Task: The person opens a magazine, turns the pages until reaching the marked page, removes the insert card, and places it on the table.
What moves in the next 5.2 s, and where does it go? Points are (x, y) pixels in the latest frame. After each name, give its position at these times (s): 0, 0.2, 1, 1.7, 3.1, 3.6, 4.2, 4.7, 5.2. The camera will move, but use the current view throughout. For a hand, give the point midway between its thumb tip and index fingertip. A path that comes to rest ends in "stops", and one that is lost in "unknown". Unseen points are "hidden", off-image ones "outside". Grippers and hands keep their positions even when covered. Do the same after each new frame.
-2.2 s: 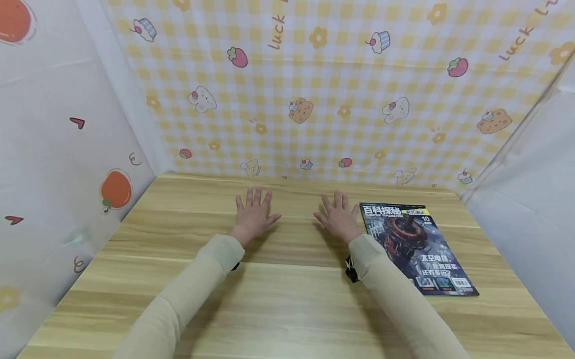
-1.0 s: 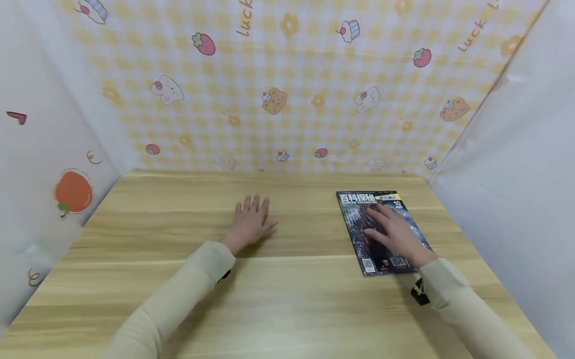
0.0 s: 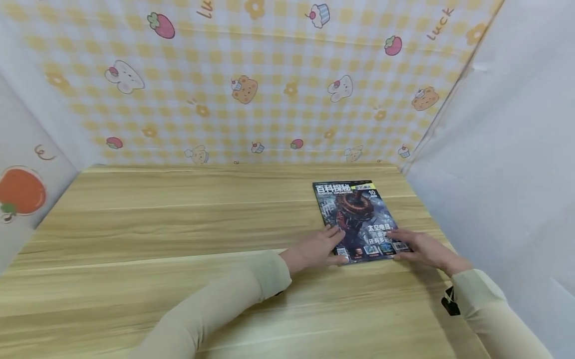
dark-covered science magazine: (358, 219) (360, 219) (363, 217) (364, 217) (370, 216) (369, 217) (367, 219) (361, 218) (330, 219)
left hand: (343, 247) (353, 253) (364, 254) (363, 252) (393, 244) (392, 240) (360, 216) (336, 216) (309, 239)
right hand: (389, 247) (391, 248) (394, 249) (395, 249) (411, 239) (402, 246) (392, 252) stops

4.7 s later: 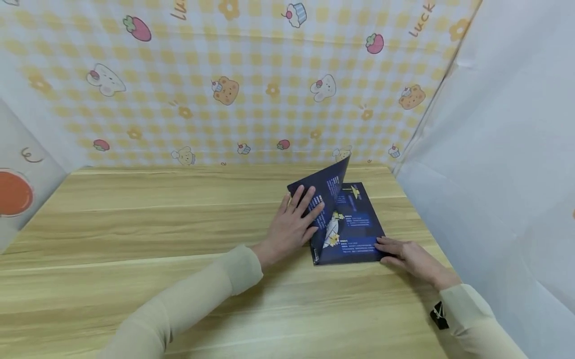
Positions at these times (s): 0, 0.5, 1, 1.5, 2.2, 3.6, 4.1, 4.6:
dark-covered science magazine: (339, 218) (308, 219) stops
left hand: (317, 216) (291, 240) (287, 247) (288, 247) (354, 254) (363, 238) (349, 242) (301, 242)
right hand: (377, 254) (378, 254) (381, 253) (387, 252) (388, 249) (381, 256) stops

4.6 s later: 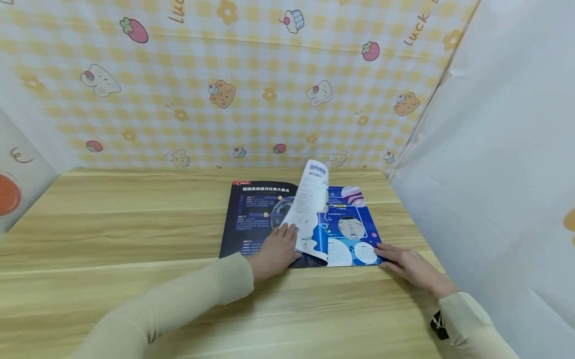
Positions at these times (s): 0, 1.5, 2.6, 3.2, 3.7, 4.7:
left hand: (296, 246) (250, 265) (349, 263) (374, 256) (368, 244) (335, 247)
right hand: (376, 260) (380, 257) (384, 253) (385, 253) (382, 256) (376, 259)

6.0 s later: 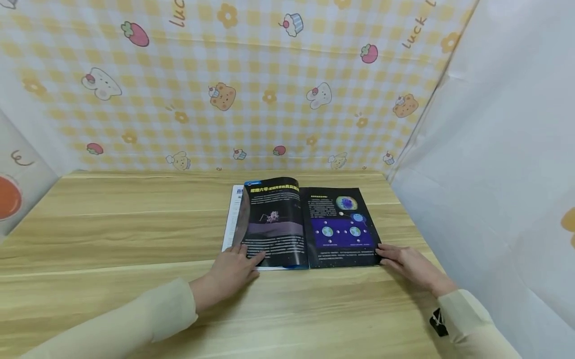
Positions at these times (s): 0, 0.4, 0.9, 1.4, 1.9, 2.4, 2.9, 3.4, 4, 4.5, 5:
left hand: (257, 266) (249, 269) (248, 271) (249, 267) (273, 261) (330, 263) (372, 255) (370, 240) (332, 240) (289, 237) (266, 249)
right hand: (378, 258) (378, 258) (384, 259) (390, 252) (390, 249) (390, 249) (391, 249) (391, 244) (372, 261) stops

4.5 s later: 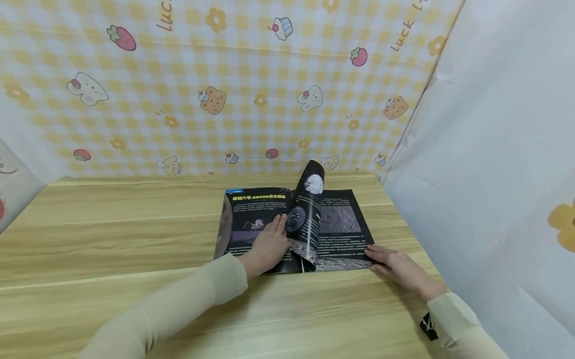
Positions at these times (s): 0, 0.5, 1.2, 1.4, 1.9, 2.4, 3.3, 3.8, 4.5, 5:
left hand: (283, 240) (260, 253) (237, 262) (238, 267) (236, 273) (246, 267) (358, 268) (358, 264) (358, 255) (352, 254)

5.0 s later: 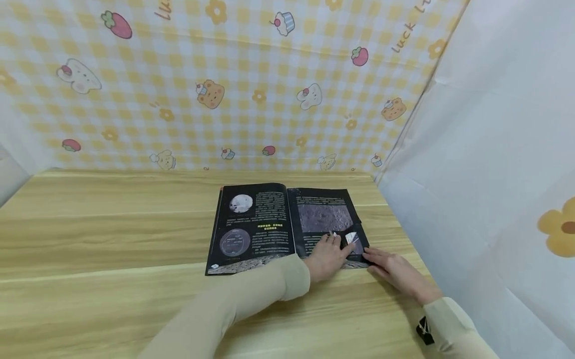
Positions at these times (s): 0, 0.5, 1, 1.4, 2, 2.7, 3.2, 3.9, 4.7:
left hand: (347, 253) (318, 252) (277, 253) (250, 259) (240, 270) (288, 263) (351, 268) (360, 257) (340, 252)
right hand: (364, 264) (364, 262) (364, 262) (365, 262) (366, 261) (367, 260) (366, 259) (374, 252) (366, 264)

